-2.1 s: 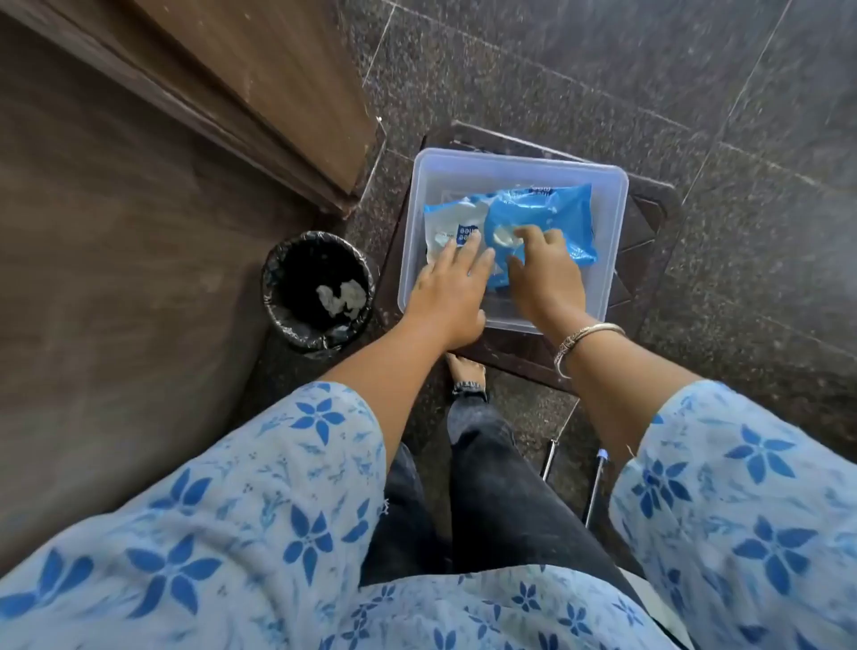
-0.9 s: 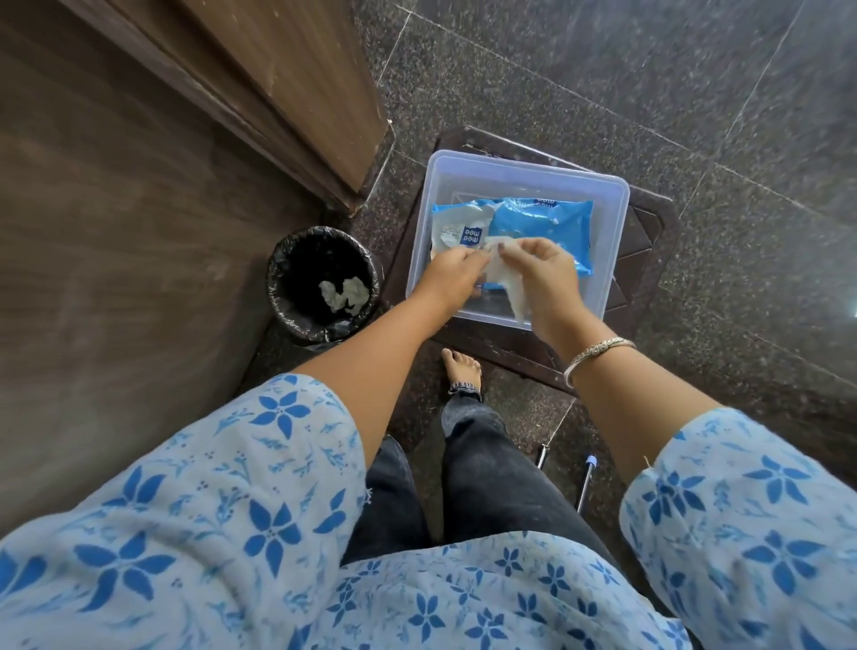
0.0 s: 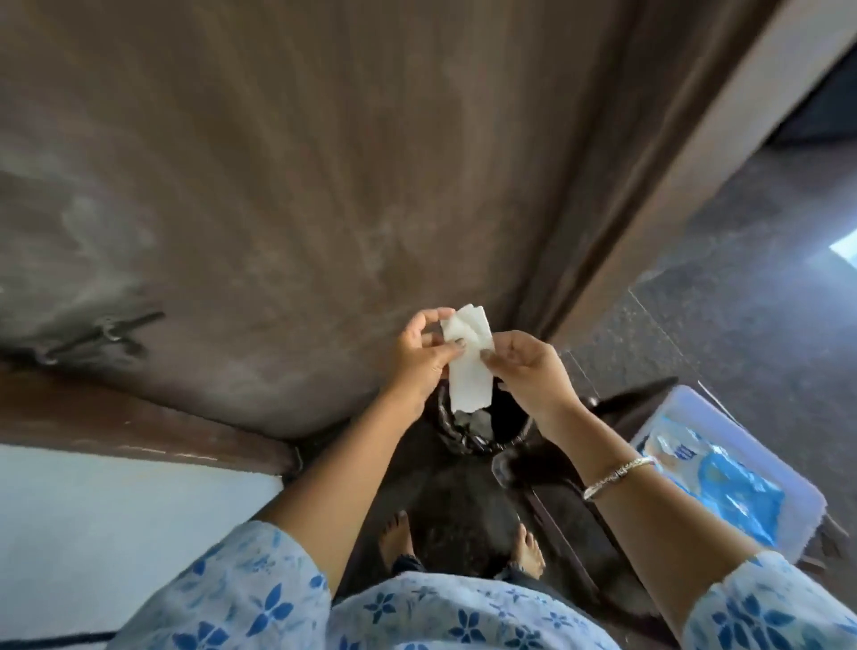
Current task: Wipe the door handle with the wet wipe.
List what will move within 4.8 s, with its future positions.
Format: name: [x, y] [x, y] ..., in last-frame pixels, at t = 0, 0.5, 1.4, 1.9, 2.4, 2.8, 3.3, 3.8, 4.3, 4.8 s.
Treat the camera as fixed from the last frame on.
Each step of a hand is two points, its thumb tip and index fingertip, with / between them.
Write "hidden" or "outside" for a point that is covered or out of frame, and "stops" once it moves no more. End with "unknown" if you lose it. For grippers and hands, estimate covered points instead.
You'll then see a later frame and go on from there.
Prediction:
white wet wipe: [469, 358] [121, 316] outside outside outside outside outside outside outside outside
left hand: [464, 346]/[455, 316] [119, 309]/[76, 270] outside outside outside outside outside outside outside outside
right hand: [482, 354]/[480, 354] [156, 308]/[106, 270] outside outside outside outside outside outside outside outside

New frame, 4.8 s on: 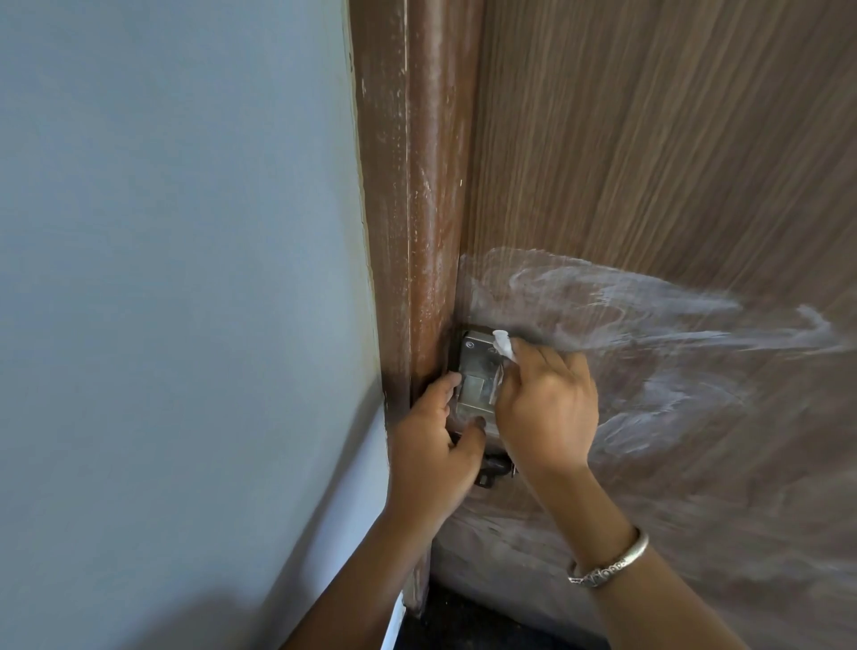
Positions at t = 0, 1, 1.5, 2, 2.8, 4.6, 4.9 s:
white wet wipe: [503, 346] [503, 387] [496, 404] [498, 397] [454, 408] [453, 396] [450, 397]
left hand: [477, 422]/[461, 367] [487, 426]/[468, 374] [460, 440]/[460, 377] [454, 448]/[453, 388] [441, 450]/[449, 411] [459, 427]/[455, 383] [469, 418]/[481, 401]
right hand: [517, 373]/[513, 347] [512, 392]/[499, 399] [541, 411]/[492, 408] [473, 424]/[471, 422] [446, 416]/[429, 412] [444, 432]/[442, 417] [452, 439]/[445, 421]

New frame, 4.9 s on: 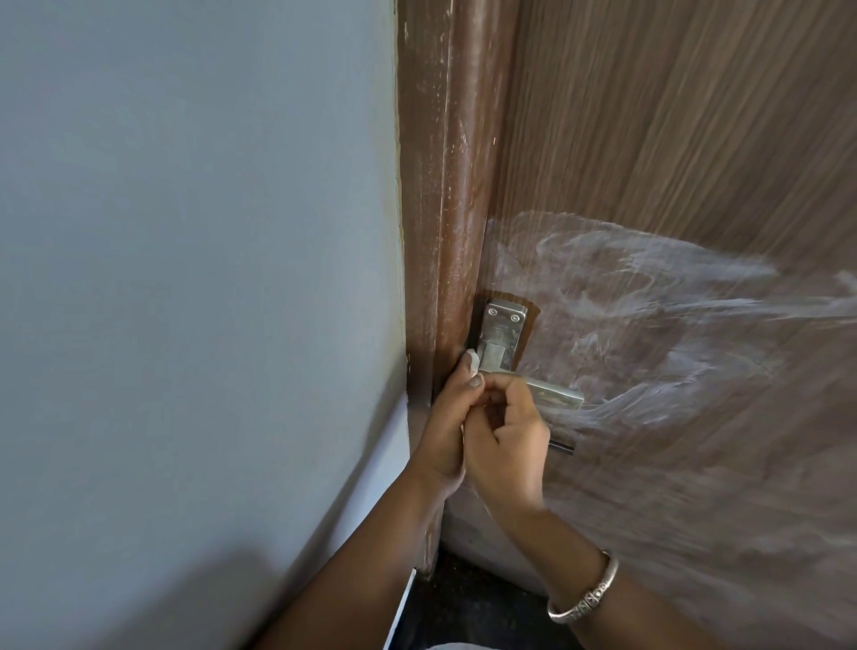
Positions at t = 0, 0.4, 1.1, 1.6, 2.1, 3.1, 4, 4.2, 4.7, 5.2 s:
white wet wipe: [473, 362] [478, 342] [477, 347] [487, 315] [486, 308] [511, 309] [494, 315] [502, 316] [494, 327] [501, 334]
left hand: [491, 382]/[503, 366] [479, 346]/[510, 334] [476, 340]/[522, 350] [459, 315]/[495, 297] [459, 315]/[509, 302] [480, 347]/[482, 327] [481, 354]/[485, 327] [479, 356]/[483, 331] [474, 353]/[498, 336] [476, 356]/[485, 333]
right hand: [474, 401]/[468, 383] [484, 407]/[486, 390] [482, 412]/[482, 390] [495, 345]/[498, 296] [503, 330]/[496, 306] [538, 330]/[526, 307] [503, 339]/[500, 330] [517, 328]/[507, 316] [515, 347]/[508, 346] [523, 368]/[519, 369]

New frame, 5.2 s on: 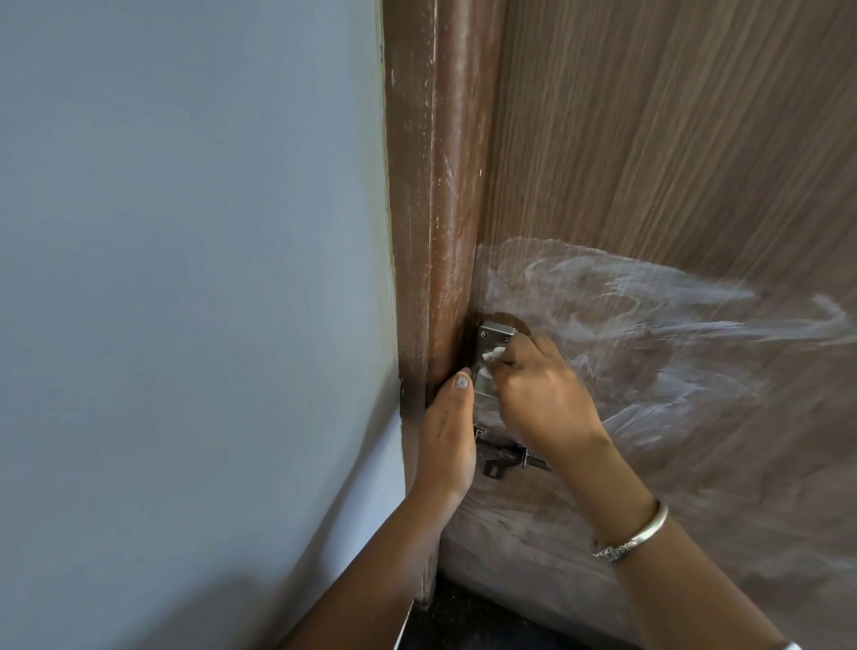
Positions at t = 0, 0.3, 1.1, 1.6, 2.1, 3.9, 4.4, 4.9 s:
white wet wipe: [493, 355] [471, 358] [547, 367] [537, 427] [506, 382] [464, 373] stops
left hand: [467, 378]/[477, 355] [467, 378]/[496, 366] [471, 387]/[478, 361] [470, 387]/[473, 369] [469, 392]/[486, 379] [475, 430]/[461, 386] unknown
right hand: [515, 389]/[511, 390] [484, 381]/[463, 370] [567, 372]/[542, 351] [546, 431]/[539, 421] [498, 400]/[505, 391] [462, 403]/[443, 403] unknown

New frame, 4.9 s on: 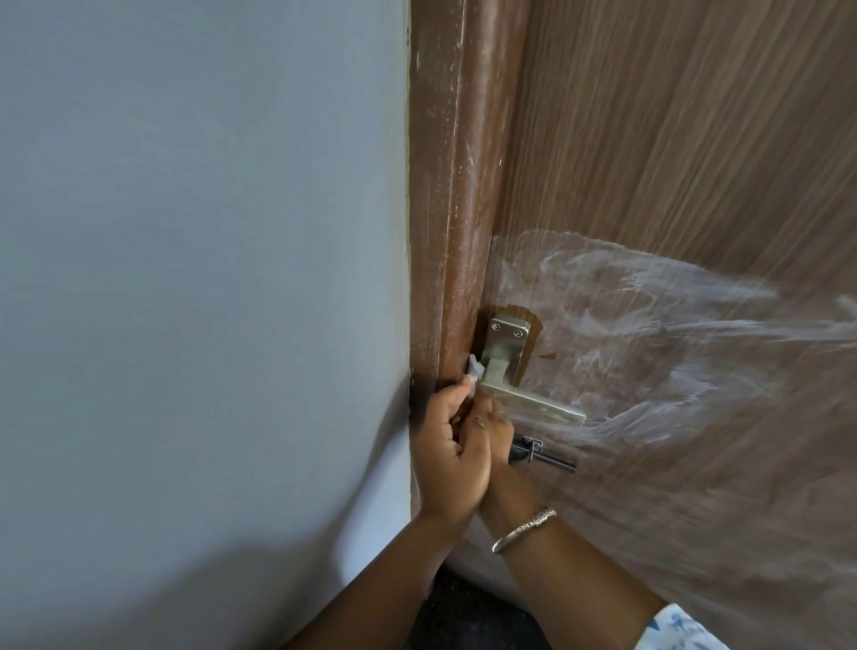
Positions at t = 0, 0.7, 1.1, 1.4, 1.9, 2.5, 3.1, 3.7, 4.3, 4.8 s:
white wet wipe: [474, 370] [490, 380] [514, 398] [498, 404] [499, 407] [496, 448] [476, 358] [468, 383] [491, 376] [496, 383]
right hand: [491, 395]/[479, 389] [494, 407]/[486, 404] [503, 411]/[503, 401] [500, 412]/[488, 400] [490, 411]/[492, 397] [501, 449]/[486, 431] [508, 388]/[493, 365] [487, 389]/[470, 373] [519, 404]/[501, 380] [517, 417]/[498, 386]

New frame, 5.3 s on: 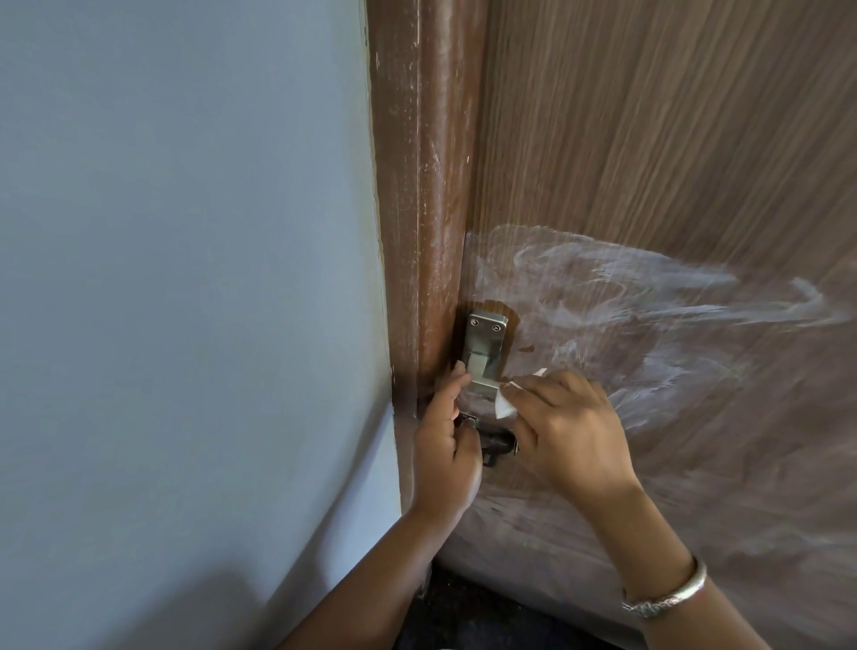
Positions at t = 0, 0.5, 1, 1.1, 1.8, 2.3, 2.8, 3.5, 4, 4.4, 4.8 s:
white wet wipe: [513, 397] [534, 402] [554, 415] [564, 409] [564, 428] [484, 411] [469, 405] [463, 390] [494, 395] [520, 399] [555, 381]
left hand: [464, 427]/[473, 373] [472, 429]/[474, 371] [472, 428]/[475, 369] [471, 427]/[475, 369] [470, 426]/[475, 370] [457, 413]/[472, 368] [451, 409]/[470, 372] [459, 409]/[467, 371] [457, 422]/[468, 373] stops
right hand: [527, 407]/[514, 391] [552, 409]/[534, 389] [572, 420]/[550, 402] [583, 412]/[560, 393] [563, 428]/[562, 420] [484, 406]/[471, 390] [466, 399]/[451, 384] [465, 398]/[465, 399] [510, 394]/[509, 413] [527, 393]/[528, 406] [570, 383]/[563, 376]

